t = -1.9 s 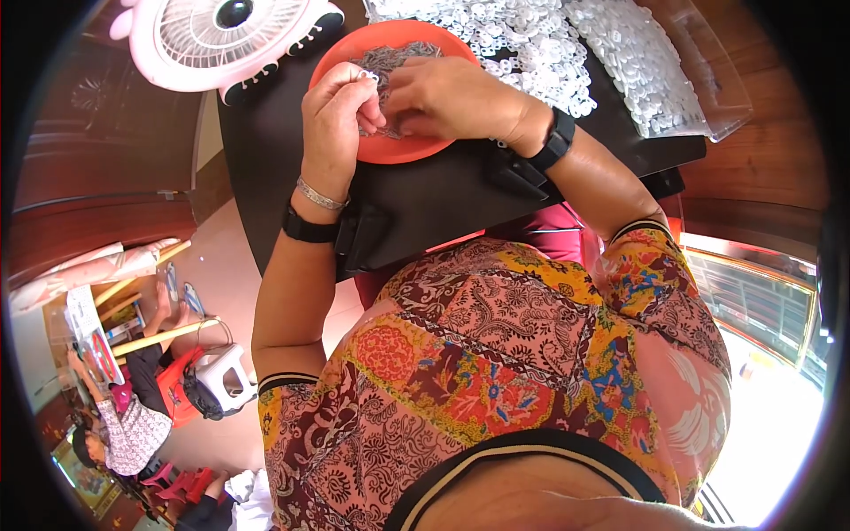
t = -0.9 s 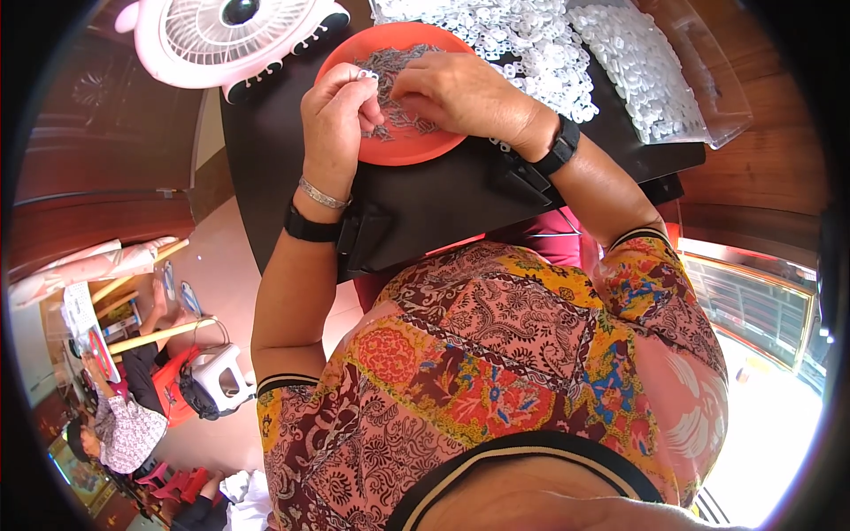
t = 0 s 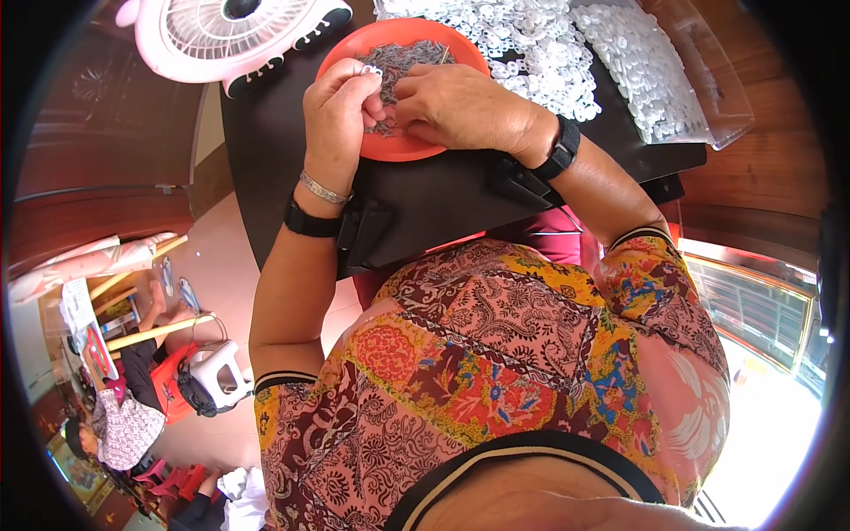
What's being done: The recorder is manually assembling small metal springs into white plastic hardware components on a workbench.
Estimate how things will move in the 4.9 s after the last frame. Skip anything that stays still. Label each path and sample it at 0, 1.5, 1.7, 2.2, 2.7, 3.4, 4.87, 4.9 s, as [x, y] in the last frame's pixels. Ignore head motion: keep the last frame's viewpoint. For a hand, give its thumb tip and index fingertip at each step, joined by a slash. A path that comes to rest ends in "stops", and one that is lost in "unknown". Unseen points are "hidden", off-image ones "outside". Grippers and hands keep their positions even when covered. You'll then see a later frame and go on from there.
white plastic base piece with holes: [372, 70] [376, 76] [376, 76] [385, 78] [392, 82] [402, 91] [385, 78] [385, 77]
left hand: [368, 76]/[377, 89] [372, 80]/[378, 95] [373, 80]/[379, 94] [381, 82]/[388, 100] [389, 86]/[398, 101] [402, 93]/[399, 113] [381, 82]/[391, 99] [381, 80]/[393, 96]
right hand: [418, 132]/[410, 125] [413, 80]/[403, 74] [408, 82]/[398, 76] [407, 63]/[406, 75] [406, 65]/[400, 75] [402, 79]/[415, 88] [433, 45]/[416, 39] [429, 51]/[411, 45]

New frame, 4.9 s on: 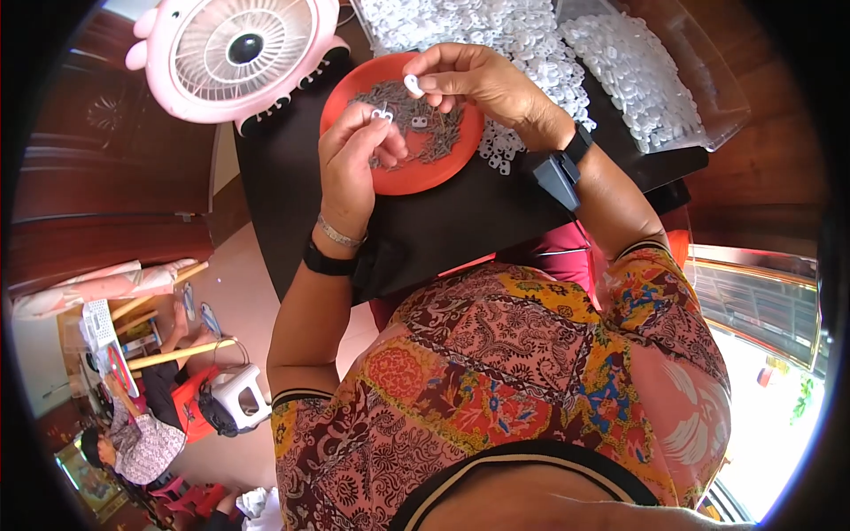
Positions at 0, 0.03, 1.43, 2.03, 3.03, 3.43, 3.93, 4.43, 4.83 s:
white plastic oval cap: [413, 85] [409, 89] [394, 112] [399, 103] [393, 114] [390, 113] [392, 121] hidden hidden
right hand: [425, 79]/[409, 74] [421, 85]/[405, 80] [402, 113]/[392, 109] [409, 101]/[396, 96] [404, 123]/[392, 114] [407, 131]/[388, 107] [400, 139]/[385, 113] [396, 147]/[390, 124] [402, 141]/[399, 125]

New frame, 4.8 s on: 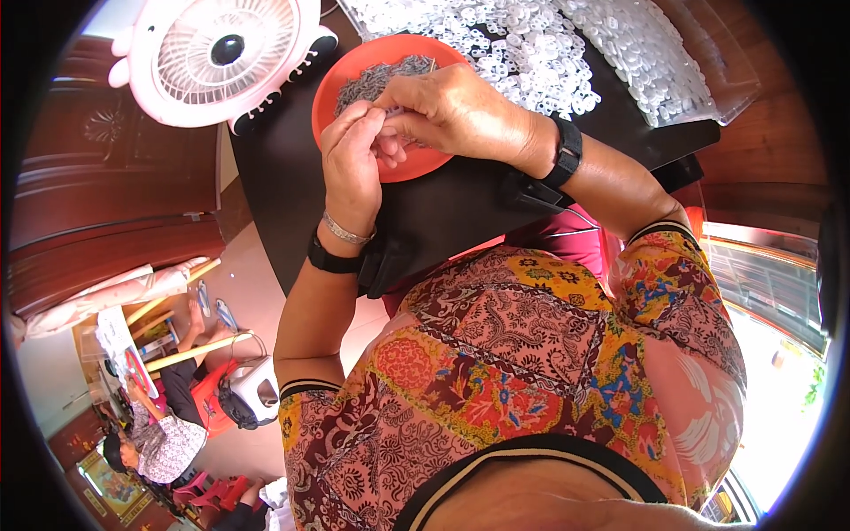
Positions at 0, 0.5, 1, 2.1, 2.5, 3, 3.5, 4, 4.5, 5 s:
white plastic base piece with holes: hidden hidden hidden [414, 81] [400, 89] [396, 128] [403, 121] [382, 111] stops
left hand: [371, 111]/[396, 121] [355, 109]/[374, 122] [363, 109]/[380, 123] [375, 106]/[387, 121] [378, 106]/[389, 119] [386, 114]/[398, 125] [400, 120]/[404, 135] [374, 116]/[380, 135] [377, 116]/[382, 134] [380, 115]/[385, 130]
right hand: [390, 129]/[386, 112] [391, 82]/[389, 63] [476, 2]/outside [415, 76]/[410, 75] [409, 89]/[397, 88] [406, 124]/[393, 114] [394, 110]/[387, 99] [425, 134]/[423, 125] [401, 109]/[393, 102] [428, 133]/[426, 128]

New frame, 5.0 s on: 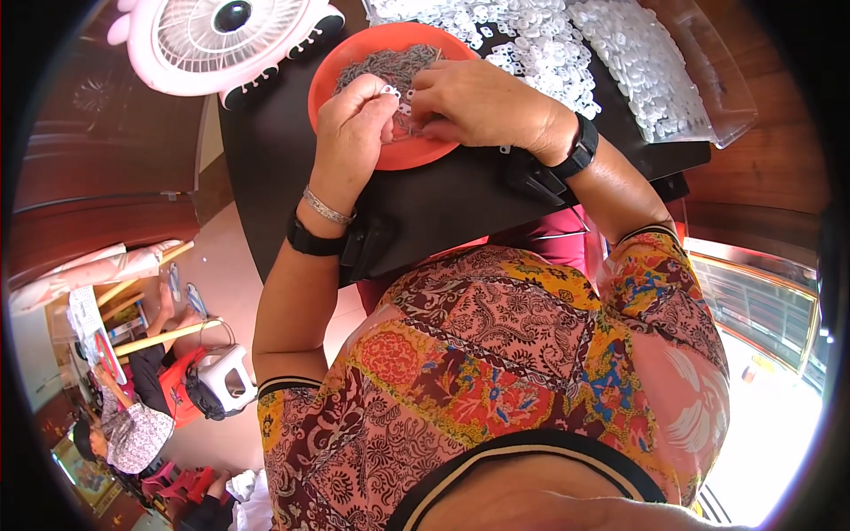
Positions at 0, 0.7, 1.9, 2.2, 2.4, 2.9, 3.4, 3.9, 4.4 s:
small metal spring: hidden [407, 89] [394, 81] [392, 83] [391, 84] [392, 84] [383, 90] hidden hidden
right hand: [433, 122]/[431, 116] [416, 90]/[415, 87] [404, 71]/[397, 83] [399, 78]/[397, 87] [400, 81]/[397, 86] [400, 81]/[399, 86] [393, 88]/[407, 96] [492, 50]/[497, 41] [489, 52]/[481, 41]

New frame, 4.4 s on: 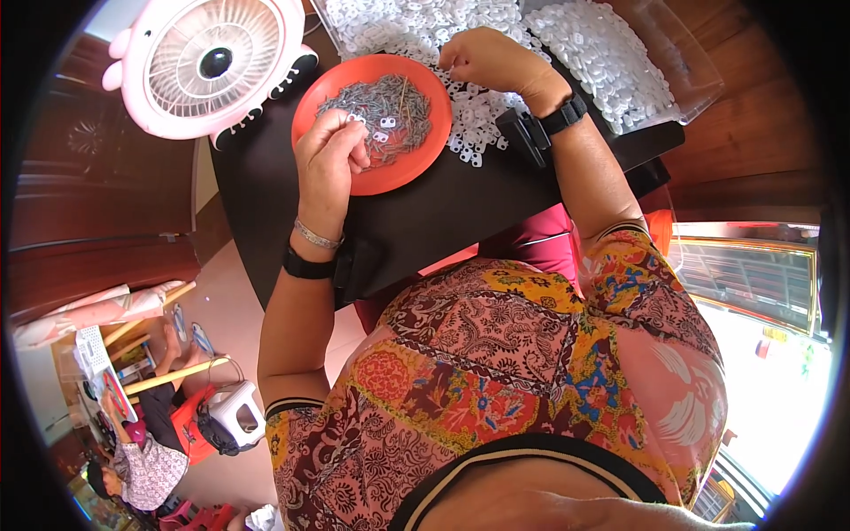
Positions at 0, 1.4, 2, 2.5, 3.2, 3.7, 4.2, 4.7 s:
white plastic oval cap: hidden [377, 101] [372, 108] [374, 106] [366, 116] [363, 114] [365, 122] [368, 124]
right hand: [454, 73]/[445, 63] [382, 92]/[375, 92] [379, 103]/[371, 100] [380, 99]/[371, 98] [376, 113]/[368, 110] [376, 125]/[364, 115] [373, 142]/[359, 121] [368, 146]/[358, 121]

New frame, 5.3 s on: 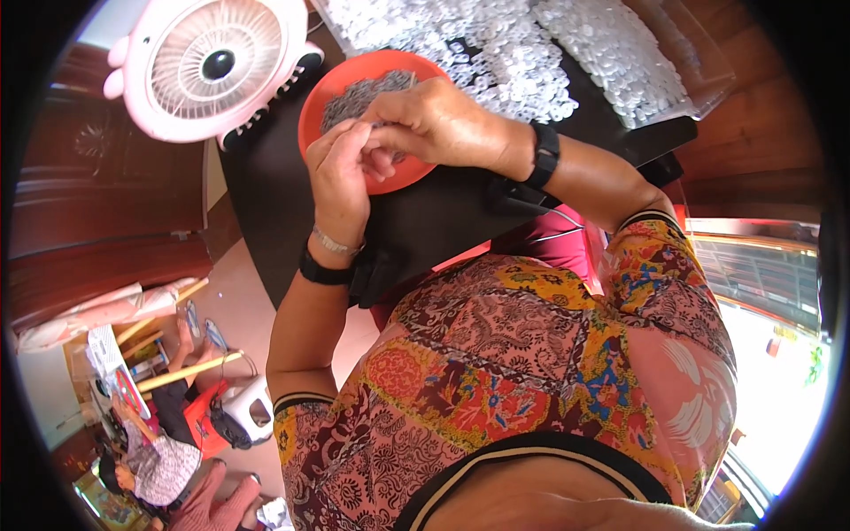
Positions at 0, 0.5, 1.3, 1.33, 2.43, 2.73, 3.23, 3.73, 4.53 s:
white plastic base piece with holes: hidden hidden [416, 61] [416, 61] [385, 106] [375, 122] stops
right hand: [373, 142]/[372, 131] outside [437, 58]/[440, 55] [424, 64]/[426, 59] [419, 109]/[419, 103] [420, 108]/[418, 100] [414, 106]/[417, 99] [409, 113]/[409, 104] [387, 113]/[388, 119]

